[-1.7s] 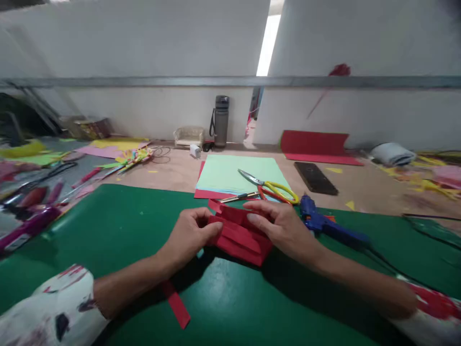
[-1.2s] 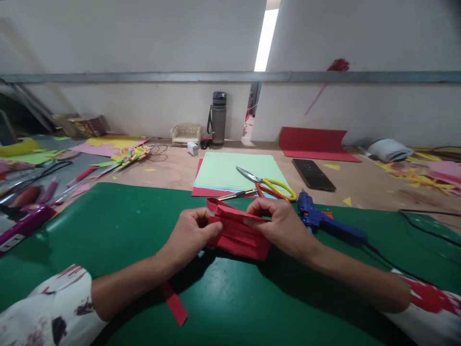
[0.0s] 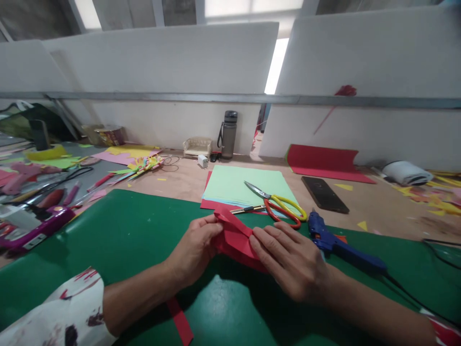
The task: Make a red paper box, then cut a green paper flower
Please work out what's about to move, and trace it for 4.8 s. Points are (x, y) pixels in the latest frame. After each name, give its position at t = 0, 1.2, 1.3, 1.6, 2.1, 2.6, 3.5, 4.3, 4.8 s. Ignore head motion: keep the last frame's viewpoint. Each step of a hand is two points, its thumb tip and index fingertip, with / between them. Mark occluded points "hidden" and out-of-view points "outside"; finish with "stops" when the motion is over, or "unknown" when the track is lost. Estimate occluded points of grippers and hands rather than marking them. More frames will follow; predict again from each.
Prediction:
red paper box with handle: (238, 240) (238, 244) (238, 245) (241, 255) (239, 242) (241, 250) (236, 234) (242, 227) (244, 223)
left hand: (230, 226)/(236, 224) (237, 231)/(236, 235) (237, 233)/(235, 237) (249, 247)/(251, 248) (234, 224)/(238, 232) (247, 242)/(250, 242) (228, 217)/(231, 226) (227, 200)/(231, 214) (239, 213)/(238, 210)
right hand: (269, 257)/(249, 244) (256, 241)/(254, 251) (255, 241)/(253, 251) (249, 246)/(248, 256) (265, 239)/(264, 252) (256, 244)/(257, 257) (261, 227)/(266, 242) (269, 218)/(279, 233) (267, 207)/(270, 223)

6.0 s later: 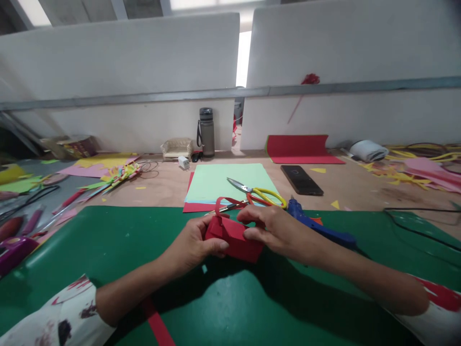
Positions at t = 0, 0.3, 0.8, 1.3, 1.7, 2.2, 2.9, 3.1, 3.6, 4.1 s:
red paper box with handle: (235, 237) (235, 238) (241, 219) (237, 216) (236, 218) (236, 221) (232, 225) (236, 229) stops
left hand: (231, 245)/(232, 224) (238, 252)/(238, 233) (217, 216)/(214, 212) (233, 224)/(233, 220) (237, 223)/(236, 226) (247, 227)/(242, 232) (236, 225)/(233, 233) (233, 226)/(230, 234) (227, 227)/(225, 232) (234, 233)/(232, 240)
right hand: (246, 231)/(237, 225) (248, 235)/(229, 217) (246, 210)/(232, 201) (245, 211)/(234, 202) (244, 212)/(233, 207) (242, 212)/(233, 214) (244, 228)/(230, 212) (249, 227)/(240, 228) (256, 222)/(252, 208) (253, 235)/(240, 227)

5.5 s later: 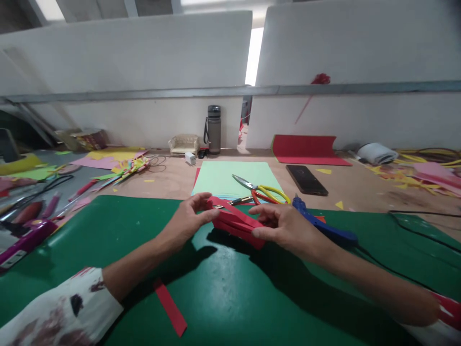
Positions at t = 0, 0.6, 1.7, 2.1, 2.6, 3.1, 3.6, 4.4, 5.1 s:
red paper box with handle: (237, 223) (236, 223) (238, 237) (236, 239) (239, 233) (232, 231) stops
left hand: (220, 211)/(215, 198) (227, 218)/(228, 213) (222, 241)/(237, 230) (223, 244)/(236, 235) (229, 242)/(238, 229) (227, 240)/(233, 228) (223, 239)/(230, 225) (223, 231)/(220, 231) (225, 240)/(229, 236)
right hand: (252, 232)/(246, 215) (255, 226)/(247, 205) (267, 237)/(255, 228) (262, 239)/(248, 230) (257, 221)/(255, 223) (248, 232)/(248, 229) (242, 228)/(245, 227) (242, 231)/(244, 228) (245, 233)/(245, 232)

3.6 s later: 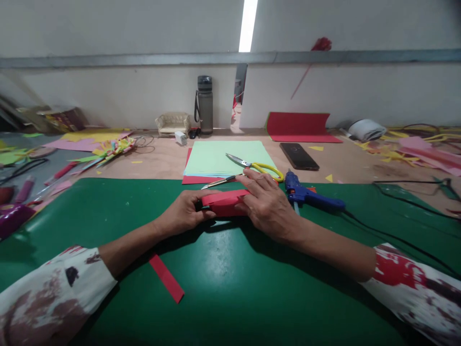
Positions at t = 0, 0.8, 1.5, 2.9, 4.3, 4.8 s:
red paper box with handle: (227, 204) (226, 204) (226, 207) (229, 213) (219, 209) (219, 215)
left hand: (218, 212)/(225, 199) (218, 203)/(215, 205) (220, 213)/(224, 209) (201, 225)/(241, 202) (221, 232)/(226, 177) (221, 242)/(233, 178)
right hand: (237, 200)/(241, 200) (237, 203)/(239, 201) (241, 204)/(241, 205) (235, 206)/(225, 205) (230, 210)/(222, 194) (225, 218)/(217, 198)

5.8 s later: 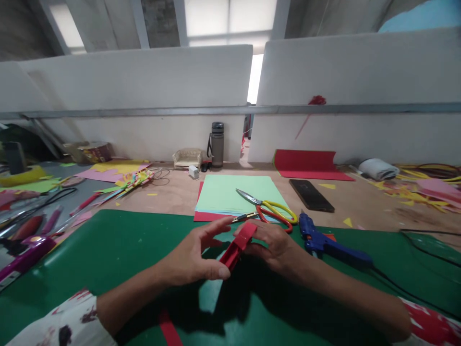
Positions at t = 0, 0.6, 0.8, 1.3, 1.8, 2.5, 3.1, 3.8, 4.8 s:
red paper box with handle: (237, 250) (235, 243) (235, 240) (234, 246) (231, 257) (220, 255) (228, 262) (231, 265) (229, 271)
left hand: (232, 278)/(236, 219) (225, 254)/(226, 246) (227, 263)/(232, 251) (231, 277)/(231, 254) (239, 319)/(246, 231) (238, 293)/(229, 236) (234, 269)/(234, 250) (244, 313)/(238, 253) (245, 342)/(242, 264)
right hand: (241, 246)/(235, 246) (242, 244)/(236, 245) (244, 244)/(238, 247) (246, 245)/(236, 244) (241, 256)/(237, 262) (244, 246)/(239, 246) (243, 268)/(235, 260) (244, 265)/(247, 269) (246, 273)/(246, 272)

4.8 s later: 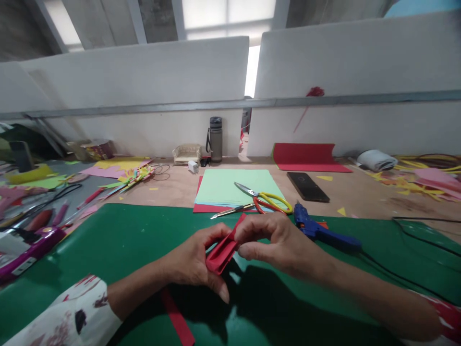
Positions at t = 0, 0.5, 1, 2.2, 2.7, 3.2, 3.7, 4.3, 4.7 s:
red paper box with handle: (224, 251) (222, 245) (224, 245) (230, 250) (231, 251) (226, 239) (226, 221) (232, 234) (238, 224)
left hand: (236, 308)/(237, 246) (234, 303)/(234, 242) (238, 306)/(239, 240) (243, 303)/(240, 248) (244, 302)/(245, 244) (240, 283)/(240, 227) (243, 246)/(227, 202) (250, 283)/(231, 204) (228, 244)/(218, 232)
right hand: (240, 252)/(239, 251) (238, 246)/(235, 248) (237, 245)/(231, 243) (245, 251)/(245, 242) (245, 253)/(248, 246) (244, 236)/(244, 241) (235, 250)/(233, 227) (234, 239)/(231, 213) (238, 230)/(236, 212)

